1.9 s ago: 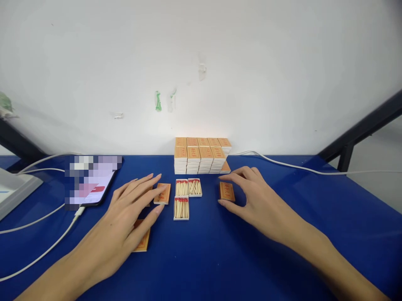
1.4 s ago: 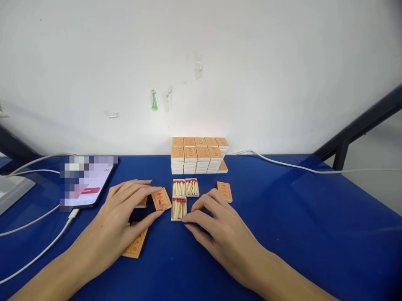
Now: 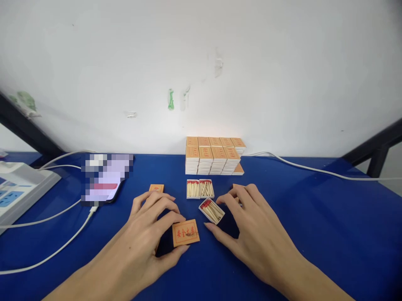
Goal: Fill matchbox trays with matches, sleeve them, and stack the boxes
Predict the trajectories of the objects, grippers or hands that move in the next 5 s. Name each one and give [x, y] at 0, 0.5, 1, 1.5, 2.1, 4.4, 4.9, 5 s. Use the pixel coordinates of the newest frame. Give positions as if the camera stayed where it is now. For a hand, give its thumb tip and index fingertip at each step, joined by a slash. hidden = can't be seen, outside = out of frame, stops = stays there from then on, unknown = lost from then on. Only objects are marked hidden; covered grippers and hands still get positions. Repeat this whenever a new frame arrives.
orange matchbox sleeve: [185, 232] [184, 219] [187, 225] [186, 220] [189, 223] [248, 187] [244, 191] [245, 192]
white tray of red-tipped matches: [212, 212] [212, 220] [212, 224] [212, 218] [211, 218] hidden hidden hidden
left hand: [181, 234]/[187, 227] [181, 225]/[189, 211] [182, 230]/[192, 215] [185, 227]/[190, 212] [188, 234]/[192, 213] unknown
right hand: [210, 219]/[218, 208] [219, 227]/[212, 213] [219, 230]/[207, 212] [225, 223]/[204, 213] [227, 222]/[207, 214] [239, 193]/[244, 179] [236, 198]/[238, 185] [236, 198]/[237, 185]

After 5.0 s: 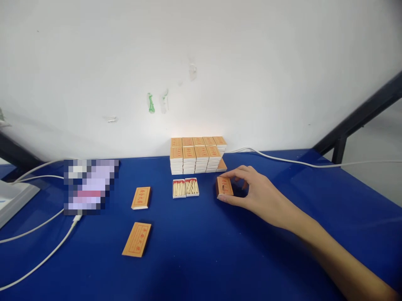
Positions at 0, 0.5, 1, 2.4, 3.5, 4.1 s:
orange matchbox sleeve: [141, 198] [141, 198] [143, 195] [172, 215] [174, 220] [173, 220]
white tray of red-tipped matches: [192, 187] [192, 187] [191, 186] [199, 216] [201, 219] [201, 219]
right hand: [218, 194]/[219, 181] [220, 194]/[220, 176] [201, 219]/[185, 203] [207, 223]/[195, 209] [217, 223]/[194, 224] [218, 222]/[193, 224]

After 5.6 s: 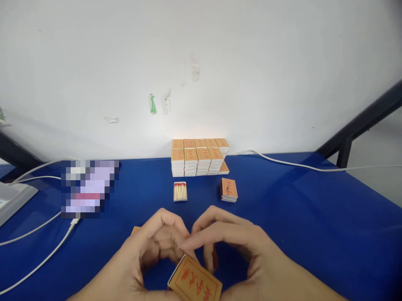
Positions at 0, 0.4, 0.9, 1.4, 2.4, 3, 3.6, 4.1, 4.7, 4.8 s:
orange matchbox sleeve: [195, 280] [199, 279] [200, 287] [197, 283] [195, 255] [197, 251] [232, 185] stops
orange matchbox sleeve: [136, 231] [136, 231] [136, 231] [136, 231] [136, 231] [136, 231] [136, 231] [158, 243] [166, 247] [165, 245]
left hand: outside/[189, 244] outside/[194, 220] outside/[192, 221] outside/[191, 222] [197, 251]/[184, 219] [196, 251]/[181, 214] [158, 217]/[140, 215] [167, 237]/[172, 224] [176, 246]/[183, 228] [177, 243]/[181, 227]
right hand: outside/[181, 252] outside/[175, 262] outside/[177, 272] unknown

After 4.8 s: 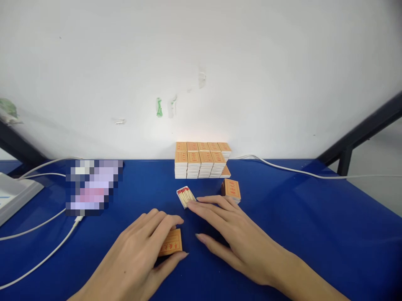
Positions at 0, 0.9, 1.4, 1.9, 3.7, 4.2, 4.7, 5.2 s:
orange matchbox sleeve: [231, 199] [231, 199] [231, 199] [231, 199] [231, 199] [231, 199] [230, 197] [243, 177]
orange matchbox sleeve: [232, 190] [232, 190] [232, 190] [232, 190] [232, 190] [232, 190] [232, 192] [246, 174]
orange matchbox sleeve: [170, 242] [168, 232] [168, 226] [172, 226] hidden [238, 186] [236, 186] [249, 170]
white tray of red-tipped matches: [186, 197] [201, 208] [202, 208] [196, 222] hidden hidden hidden hidden
left hand: [180, 243]/[184, 228] [178, 237]/[179, 219] [171, 229]/[176, 207] [175, 230]/[177, 207] outside/[194, 204] [195, 293]/[193, 202] outside/[195, 206] [195, 300]/[196, 205]
right hand: [200, 237]/[186, 208] [216, 210]/[208, 206] [207, 215]/[199, 202] [201, 230]/[190, 212] unknown

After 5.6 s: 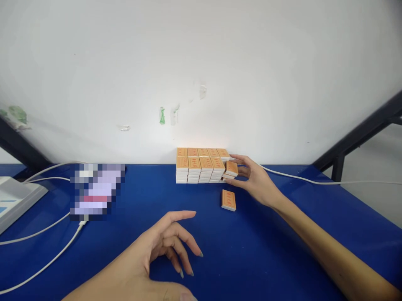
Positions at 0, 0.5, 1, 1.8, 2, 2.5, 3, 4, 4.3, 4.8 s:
closed orange matchbox: [229, 201] [229, 201] [229, 201] [236, 192] [239, 169] [230, 164] [230, 164] [213, 163] stops
block of stacked orange matchboxes: [202, 166] [202, 166] [202, 166] [202, 166] [202, 166] [202, 166] [206, 165] [190, 166] stops
left hand: outside/[198, 213] outside/[198, 218] [201, 298]/[201, 219] [192, 260]/[197, 215] [188, 249]/[195, 213] [173, 197]/[174, 188] [194, 153]/[193, 151] [173, 149]/[174, 148] unknown
right hand: [225, 179]/[228, 157] [230, 179]/[220, 164] [233, 165]/[215, 162] [234, 198]/[234, 183] [236, 176]/[236, 162] [234, 159]/[233, 149] [232, 149]/[214, 150] [215, 150]/[200, 150] [214, 149]/[198, 150] [227, 168]/[213, 168]

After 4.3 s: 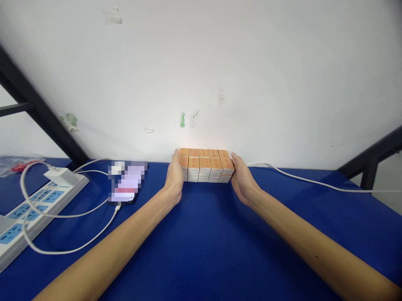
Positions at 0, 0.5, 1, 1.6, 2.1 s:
right hand: [229, 150]/[214, 151] [242, 168]/[228, 168] [213, 186]/[207, 169] [173, 179]/[158, 163] [172, 177]/[154, 167]

